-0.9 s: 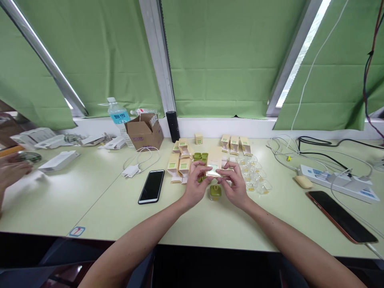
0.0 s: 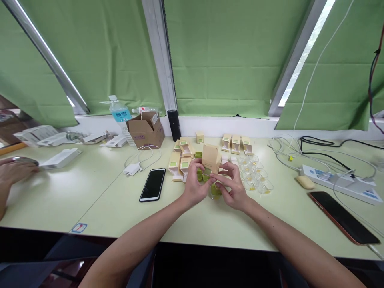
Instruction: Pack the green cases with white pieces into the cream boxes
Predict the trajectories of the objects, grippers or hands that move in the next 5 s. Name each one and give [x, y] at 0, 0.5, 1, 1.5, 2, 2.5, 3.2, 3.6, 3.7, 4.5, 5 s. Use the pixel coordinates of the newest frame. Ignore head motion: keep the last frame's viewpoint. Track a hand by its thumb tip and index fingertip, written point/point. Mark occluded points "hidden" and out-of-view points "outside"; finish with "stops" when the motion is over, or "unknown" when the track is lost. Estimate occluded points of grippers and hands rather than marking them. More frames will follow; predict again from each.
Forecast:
cream cardboard box: [211, 158] [199, 158] [199, 157] [217, 182] [217, 190] [219, 188] [216, 188] stops
green popsicle-shaped case with clear cover: [215, 191] [215, 191] [216, 188] [239, 163] [236, 165] [235, 169] [222, 176] [218, 178] [218, 178] [217, 182] [215, 185]
left hand: [215, 178]/[204, 172] [203, 167]/[189, 155] [204, 168]/[190, 152] [212, 188]/[213, 163] [213, 187]/[214, 166] [216, 187]/[219, 179] [208, 181]/[213, 182] [207, 182]/[216, 167] stops
right hand: [219, 183]/[210, 176] [212, 190]/[209, 176] [214, 197]/[214, 185] [236, 167]/[241, 155] [232, 170]/[241, 159] [230, 177]/[239, 162] [219, 185]/[221, 174] [221, 183]/[218, 179] [220, 184]/[217, 179] [221, 178]/[219, 180] [218, 180]/[217, 186]

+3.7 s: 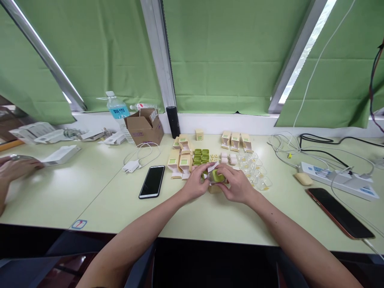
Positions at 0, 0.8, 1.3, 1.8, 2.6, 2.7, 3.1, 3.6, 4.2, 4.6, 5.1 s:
left hand: [207, 180]/[215, 164] [206, 180]/[216, 164] [206, 181]/[216, 165] [206, 176]/[213, 171] [206, 178]/[211, 176] [205, 177]/[210, 176] [209, 180]/[209, 182] [209, 185]/[208, 187] [208, 175]/[211, 175] [206, 174]/[209, 175] [205, 172]/[209, 174]
right hand: [219, 181]/[216, 176] [220, 175]/[218, 177] [217, 177]/[216, 183] [221, 175]/[221, 166] [219, 177]/[218, 176] [220, 176]/[219, 178] [219, 182]/[219, 184] [219, 185]/[219, 189] [223, 183]/[221, 189] [225, 177]/[223, 183] [215, 190]/[212, 191]

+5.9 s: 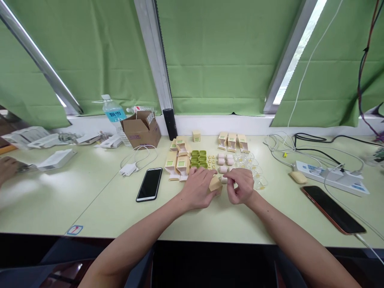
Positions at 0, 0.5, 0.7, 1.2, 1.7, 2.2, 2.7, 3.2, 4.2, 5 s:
cream cardboard box: [215, 184] [209, 147] [202, 133] [199, 135] [197, 138] stops
green case base: hidden [204, 176] [204, 176] [204, 176] [204, 176] [204, 176] [204, 176] [204, 176] [203, 169] [203, 166]
left hand: [218, 193]/[217, 177] [207, 150]/[210, 138] [201, 135]/[202, 125] [198, 144]/[201, 136] [199, 150]/[198, 149] [201, 150]/[200, 147] [197, 158]/[202, 155] [206, 180]/[203, 172] [204, 175]/[203, 166] [203, 171]/[202, 160]
right hand: [229, 182]/[224, 181] [227, 199]/[217, 200] [222, 202]/[212, 203] [218, 209]/[209, 209] [215, 207]/[207, 206] [215, 205]/[207, 205] [214, 204]/[214, 208] [214, 202]/[213, 207] [217, 180]/[216, 180] [218, 177]/[212, 176]

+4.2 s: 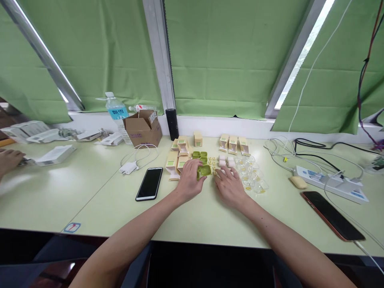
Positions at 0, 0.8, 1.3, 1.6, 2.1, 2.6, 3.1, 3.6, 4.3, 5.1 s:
green case base: [204, 170] [204, 167] [205, 168] [207, 173] [213, 177] [214, 180] [214, 181] [212, 178] stops
left hand: [204, 176]/[204, 167] [204, 172]/[203, 162] [205, 172]/[205, 162] [207, 176]/[211, 166] [211, 179]/[215, 170] [213, 183]/[216, 174] [214, 185]/[217, 175] [211, 179]/[214, 171] [211, 175]/[211, 174] [209, 176]/[212, 170]
right hand: [217, 182]/[216, 181] [219, 179]/[213, 177] [225, 176]/[217, 175] [224, 175]/[219, 173] [219, 180]/[214, 180] [219, 179]/[214, 183] [218, 181]/[214, 185] [220, 181]/[212, 178] [216, 182]/[219, 178] [216, 183]/[213, 180]

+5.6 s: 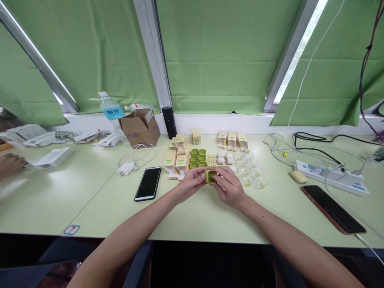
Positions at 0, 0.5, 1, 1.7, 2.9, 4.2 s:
green case base: [211, 177] [211, 177] [211, 177] [210, 174] [196, 165] [208, 172]
white rounded piece: hidden hidden hidden hidden [222, 178] [215, 174]
left hand: [207, 176]/[214, 169] [207, 176]/[214, 170] [208, 176]/[214, 169] [207, 176]/[211, 167] [200, 165]/[200, 157] [210, 174]/[209, 166]
right hand: [214, 182]/[207, 178] [214, 182]/[208, 179] [214, 182]/[209, 180] [214, 180]/[209, 173] [224, 180]/[223, 176] [214, 172]/[212, 176]

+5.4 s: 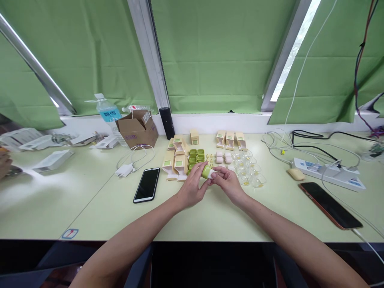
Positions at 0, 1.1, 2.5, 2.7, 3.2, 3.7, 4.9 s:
white rounded piece: [212, 174] [209, 177] [209, 175] [207, 174] [207, 173] [208, 174] [206, 167]
left hand: [209, 181]/[209, 161] [211, 176]/[213, 169] [212, 181]/[214, 168] [213, 178]/[214, 171] [212, 176]/[212, 175] [211, 179]/[214, 170] [206, 175]/[200, 163]
right hand: [211, 174]/[211, 171] [212, 179]/[207, 172] [213, 179]/[207, 170] [212, 179]/[206, 172] [210, 180]/[206, 171] [212, 179]/[206, 172] [247, 171]/[243, 170]

